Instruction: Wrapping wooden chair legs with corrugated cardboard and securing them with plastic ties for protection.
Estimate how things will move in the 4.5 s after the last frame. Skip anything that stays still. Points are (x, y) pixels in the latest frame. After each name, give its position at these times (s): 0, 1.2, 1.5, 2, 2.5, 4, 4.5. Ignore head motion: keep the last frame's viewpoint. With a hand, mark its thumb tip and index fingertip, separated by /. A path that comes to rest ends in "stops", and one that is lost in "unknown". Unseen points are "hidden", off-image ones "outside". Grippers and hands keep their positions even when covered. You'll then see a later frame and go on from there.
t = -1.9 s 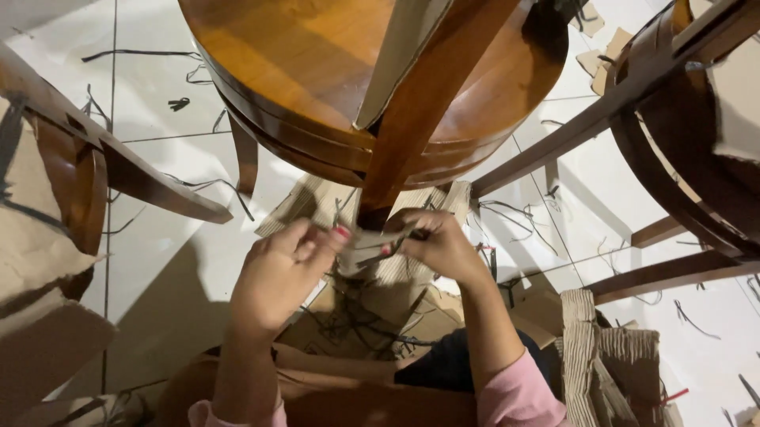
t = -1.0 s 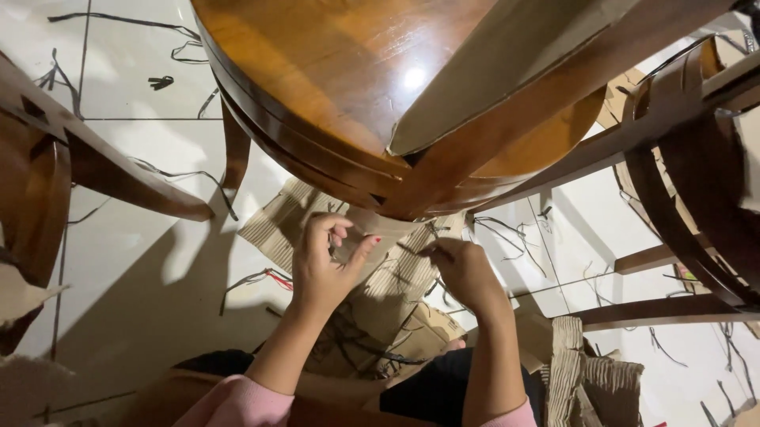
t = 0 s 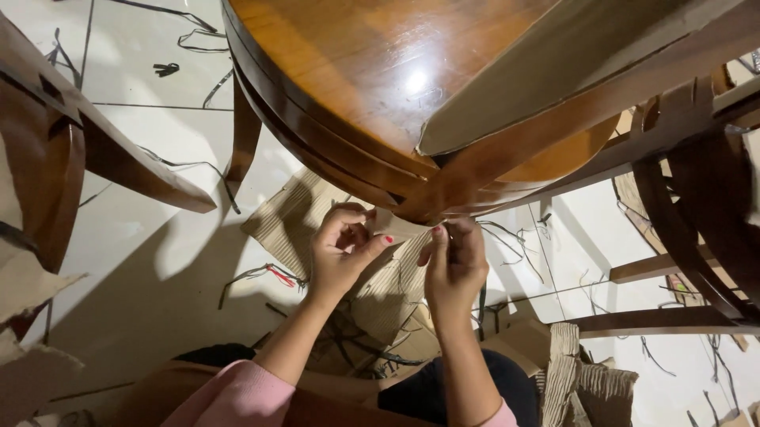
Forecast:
folded cardboard strip: (392, 235) (393, 229) (392, 230) (403, 209) stops
wide grey plastic tie: (435, 232) (345, 237) (336, 251) (344, 253) (400, 246) (438, 234) (408, 236)
left hand: (389, 235)/(366, 223) (378, 208)/(375, 205) (377, 206)/(376, 205) (381, 215)/(387, 214) (396, 221)/(402, 221) (397, 231)/(405, 231) (406, 231)/(417, 230)
right hand: (442, 229)/(447, 217) (431, 215)/(435, 203) (399, 246)/(434, 223) (408, 211)/(443, 218) (446, 217)/(439, 210) (474, 260)/(475, 248) (415, 234)/(417, 231)

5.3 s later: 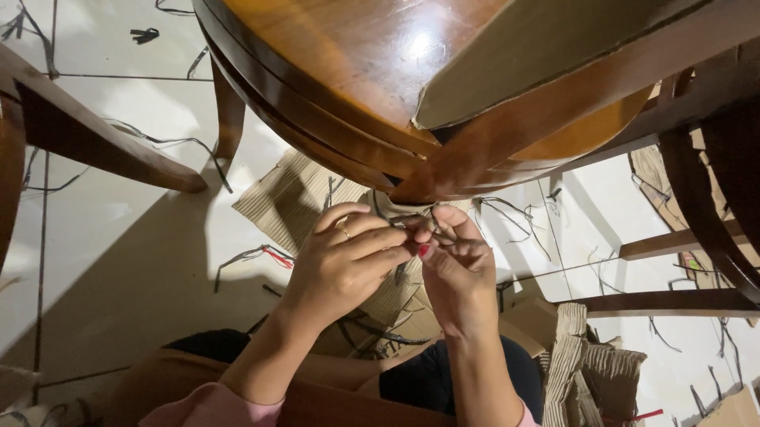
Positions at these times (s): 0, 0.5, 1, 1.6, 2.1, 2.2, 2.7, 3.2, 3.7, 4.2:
wide grey plastic tie: (410, 227) (415, 239) (383, 219) (407, 241) (416, 212) (415, 211) (416, 215) (416, 232) (420, 217) (422, 211)
left hand: (400, 243)/(412, 252) (393, 236)/(396, 240) (352, 211)/(354, 203) (411, 250)/(400, 254) (392, 223)/(404, 225) (393, 219)/(407, 225) (408, 215)/(409, 215) (414, 224)/(421, 221) (415, 220)/(412, 216) (402, 219)/(420, 203)
right hand: (420, 248)/(435, 211) (432, 237)/(428, 230) (414, 274)/(392, 276) (434, 217)/(416, 226) (432, 206)/(417, 221) (432, 205)/(416, 220) (439, 227)/(427, 240) (420, 261)/(412, 255) (418, 230)/(423, 234) (422, 222)/(431, 221)

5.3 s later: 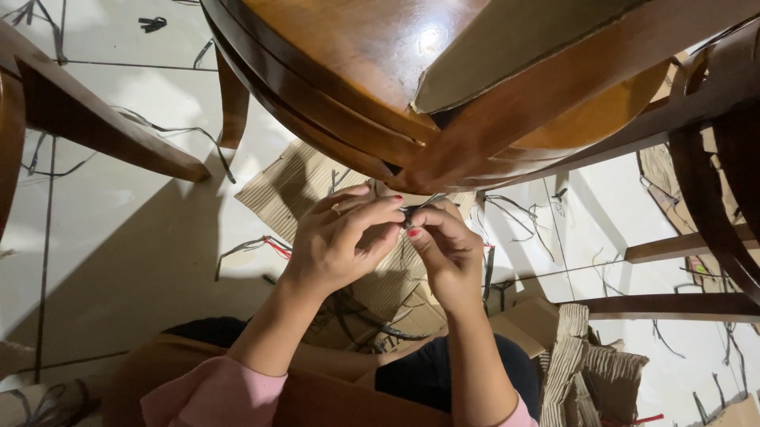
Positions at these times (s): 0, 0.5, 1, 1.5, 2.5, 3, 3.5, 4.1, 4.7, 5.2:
thin black plastic tie: hidden hidden hidden hidden (339, 305) (359, 317) (378, 252) (347, 202) (339, 211) (376, 263)
left hand: (399, 214)/(398, 194) (391, 218)/(392, 210) (363, 207)/(367, 199) (358, 271)/(349, 239) (381, 353)/(387, 361) (359, 380)/(360, 364) (333, 323)/(318, 303) (347, 202)/(348, 197) (296, 195)/(314, 198) (363, 260)/(365, 256)
right hand: (409, 224)/(407, 228) (403, 232)/(407, 225) (432, 205)/(440, 208) (412, 299)/(420, 269) (349, 325)/(357, 321) (349, 317)/(348, 321) (407, 285)/(406, 282) (416, 211)/(411, 213) (407, 231)/(409, 231) (396, 271)/(389, 266)

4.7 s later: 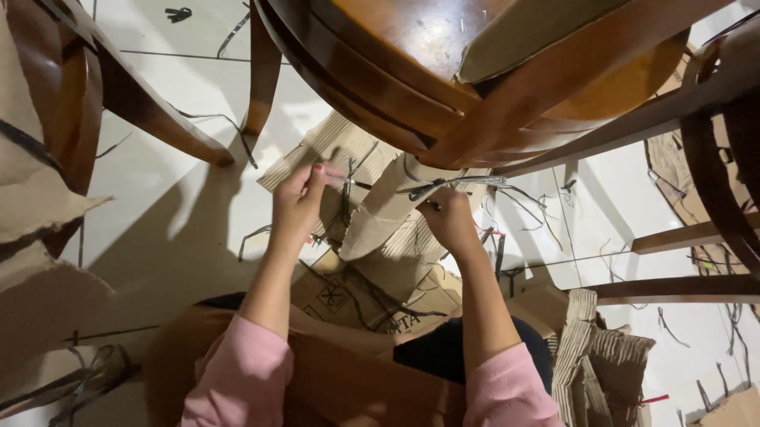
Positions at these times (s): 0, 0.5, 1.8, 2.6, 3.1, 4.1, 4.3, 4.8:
thin black plastic tie: (360, 185) (396, 231) (392, 221) (386, 222) (383, 228) (402, 225) (400, 225) (394, 227)
left hand: (324, 168)/(339, 172) (385, 228)/(386, 225) (388, 217)/(385, 224) (381, 231)/(374, 226) (378, 235)/(378, 237) (399, 224)/(394, 225) (400, 222)/(400, 226) (384, 222)/(390, 229)
right hand: (421, 205)/(422, 205) (414, 239)/(408, 234) (392, 224)/(399, 223) (396, 227)/(393, 229) (388, 232)/(390, 228) (409, 230)/(412, 228) (399, 235)/(403, 232) (392, 229)/(399, 221)

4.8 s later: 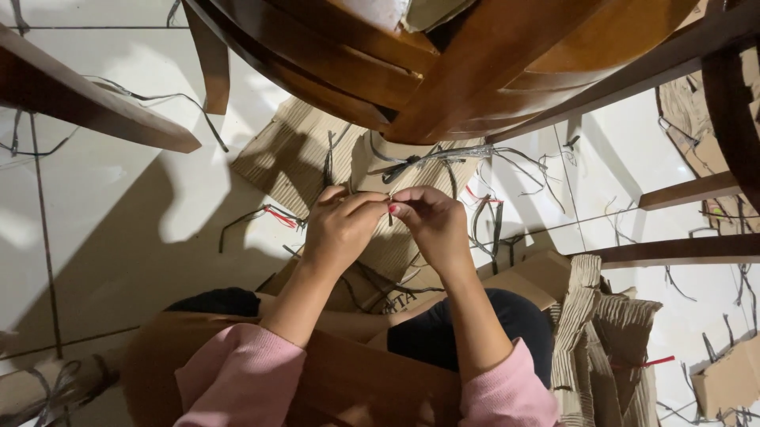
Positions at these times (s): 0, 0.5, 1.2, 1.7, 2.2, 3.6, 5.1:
left hand: (378, 200)/(384, 209) (378, 201)/(388, 205) (381, 199)/(386, 199) (379, 195)/(381, 192) (380, 205)/(383, 199) (383, 217)/(384, 211) (368, 219)/(353, 209)
right hand: (387, 208)/(395, 199) (401, 200)/(397, 194) (392, 199)/(388, 204) (392, 199)/(384, 204) (393, 194)/(387, 198) (386, 212)/(387, 212) (362, 220)/(372, 215)

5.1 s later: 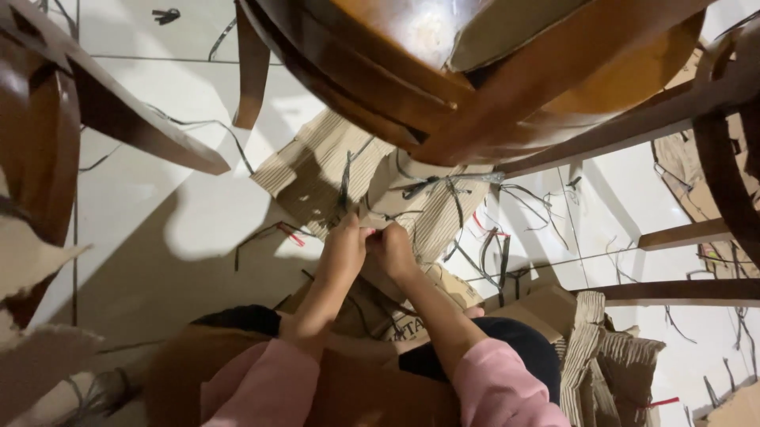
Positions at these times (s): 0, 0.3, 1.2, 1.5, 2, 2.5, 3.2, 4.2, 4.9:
thin black plastic tie: (389, 218) (381, 202) stops
thin black plastic tie: hidden hidden (333, 287) (346, 273) (416, 225) (348, 175) (337, 201) (378, 230) (381, 219)
left hand: (374, 230)/(360, 220) (355, 246)/(338, 239) (331, 273)/(328, 275) (330, 268)/(335, 284) (335, 249)/(336, 251) (355, 193)/(345, 162) (330, 207)/(333, 206) (367, 231)/(383, 225) (380, 220)/(378, 216)
right hand: (366, 231)/(377, 226) (373, 258)/(380, 244) (331, 302)/(342, 303) (356, 278)/(357, 283) (441, 223)/(444, 221) (409, 198)/(396, 179) (400, 203)/(396, 204) (382, 249)/(374, 245) (386, 231)/(388, 225)

